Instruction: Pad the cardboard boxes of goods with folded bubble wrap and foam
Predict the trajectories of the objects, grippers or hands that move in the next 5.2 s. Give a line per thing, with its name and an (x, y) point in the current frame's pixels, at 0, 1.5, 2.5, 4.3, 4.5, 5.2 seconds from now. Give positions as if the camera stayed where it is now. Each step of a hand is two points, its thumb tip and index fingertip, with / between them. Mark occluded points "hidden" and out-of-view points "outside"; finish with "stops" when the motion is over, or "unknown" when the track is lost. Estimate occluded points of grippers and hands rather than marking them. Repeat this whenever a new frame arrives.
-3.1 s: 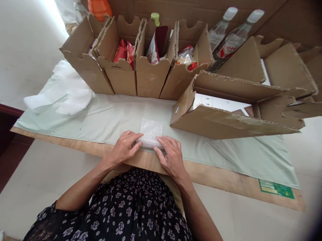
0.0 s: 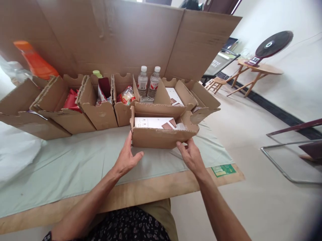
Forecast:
cardboard box with white carton: (161, 127) (168, 132) (157, 105) (149, 97) stops
cardboard box with bag of biscuits: (126, 99) (126, 99) (126, 99) (175, 168) (171, 161) (131, 124)
left hand: (142, 151)/(132, 130) (149, 141)/(138, 125) (147, 130)/(143, 119) (128, 183)/(128, 157) (134, 184)/(132, 162) (81, 157)/(84, 150)
right hand: (179, 142)/(179, 140) (182, 159)/(194, 145) (160, 126)/(163, 129) (205, 188)/(210, 173) (183, 178)/(187, 177) (154, 153)/(155, 148)

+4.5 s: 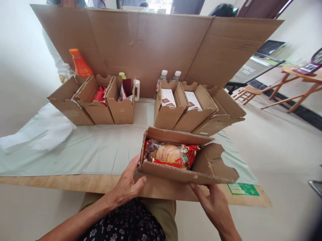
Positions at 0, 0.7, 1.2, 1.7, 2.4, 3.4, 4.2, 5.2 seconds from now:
cardboard box with bag of biscuits: (181, 161) (146, 120) stops
wide bubble wrap sheet: hidden (50, 130) (43, 129) (40, 123) (116, 176) (132, 171) (135, 172) (137, 164)
left hand: (142, 176)/(143, 156) (100, 143)/(104, 138) (62, 129)/(61, 123) (29, 119)/(26, 123) (111, 158)/(111, 159) (108, 169)/(108, 157) (133, 164)/(133, 151) (119, 163)/(119, 164)
right hand: (191, 183)/(197, 183) (164, 154)/(166, 149) (163, 154)/(165, 152) (163, 154)/(163, 151) (140, 165)/(136, 166) (150, 151)/(149, 142) (146, 164)/(145, 155) (156, 170)/(159, 161)

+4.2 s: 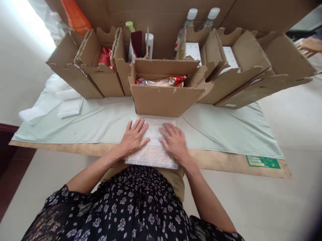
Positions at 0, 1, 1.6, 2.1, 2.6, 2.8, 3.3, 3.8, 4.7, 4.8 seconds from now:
wide bubble wrap sheet: (152, 144) (155, 137) (154, 137) (144, 146) (145, 144) (143, 143) (141, 137) (142, 136) (142, 140) (147, 143)
left hand: (148, 137)/(147, 124) (135, 135)/(135, 136) (136, 133)/(134, 133) (141, 125)/(145, 121) (130, 167)/(142, 162) (137, 161)/(142, 158) (138, 149)/(141, 141) (138, 148)/(142, 144) (144, 143)/(144, 134) (150, 149)/(151, 134)
right hand: (161, 137)/(160, 129) (173, 143)/(176, 134) (171, 136)/(173, 136) (152, 163)/(151, 149) (152, 161)/(149, 155) (153, 163)/(152, 155) (150, 156)/(142, 151) (149, 148)/(143, 144) (148, 145)/(149, 136) (150, 150)/(154, 132)

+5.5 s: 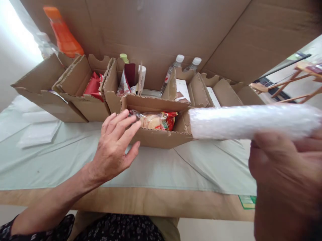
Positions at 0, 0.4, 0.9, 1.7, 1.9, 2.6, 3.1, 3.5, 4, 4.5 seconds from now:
cardboard box with bag of biscuits: (157, 124) (159, 124) (157, 121) (132, 140) (191, 171) (170, 138) (169, 125) (156, 102) (151, 87) (151, 87)
wide bubble wrap sheet: (252, 122) (171, 132) (169, 134) (169, 134) (169, 134) hidden hidden hidden hidden hidden
cardboard box with maroon and white pouch: (123, 82) (123, 82) (123, 82) (123, 82) (123, 82) (123, 82) (123, 82) (123, 82) (123, 82) (122, 110)
left hand: (134, 141)/(144, 126) (134, 139)/(144, 140) (126, 142)/(118, 120) (108, 178)/(87, 143) (140, 189)/(129, 152) (145, 134)/(134, 116) (150, 130)/(146, 115) (139, 129)/(141, 122) (142, 137)/(143, 128) (108, 160)/(111, 152)
right hand: (252, 129)/(265, 108) (179, 134)/(180, 135) (206, 124)/(205, 112) (170, 179)/(177, 154) (200, 194)/(210, 179) (164, 183)/(182, 165) (160, 173)/(169, 158) (148, 143)/(146, 128) (139, 116)/(138, 98) (136, 136)/(133, 139)

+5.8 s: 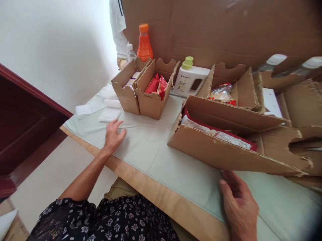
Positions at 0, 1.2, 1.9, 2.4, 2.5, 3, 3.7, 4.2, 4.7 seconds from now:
cardboard box with maroon and white pouch: (231, 137) (218, 138) stops
long bubble wrap strip: (113, 103) (145, 178) outside (223, 240) (209, 220) (184, 181) (183, 178) (187, 180) (180, 181)
left hand: (124, 130)/(124, 123) (136, 178)/(140, 174) (169, 204)/(167, 164) (159, 191)/(158, 179) (152, 174)/(150, 166) (150, 165)/(149, 146) (162, 178)/(165, 162) (150, 165)/(151, 154) (140, 157)/(140, 156)
right hand: (220, 179)/(225, 170) (197, 212)/(206, 178) outside unknown

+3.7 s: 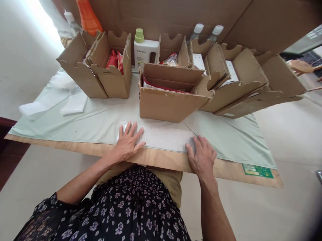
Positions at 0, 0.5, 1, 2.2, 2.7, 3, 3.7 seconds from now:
long bubble wrap strip: (158, 136) (161, 136) (156, 137) (127, 124) (128, 129) (129, 128) (131, 128)
left hand: (142, 142)/(142, 129) (130, 135)/(129, 128) (119, 131)/(119, 131) (121, 139)/(123, 130) (120, 147)/(124, 142) (121, 140)/(123, 133) (123, 131)/(122, 127)
right hand: (187, 143)/(190, 134) (194, 142)/(195, 135) (187, 143)/(188, 143) (135, 139)/(133, 129) (134, 141)/(131, 140) (136, 144)/(133, 139) (134, 140)/(130, 134)

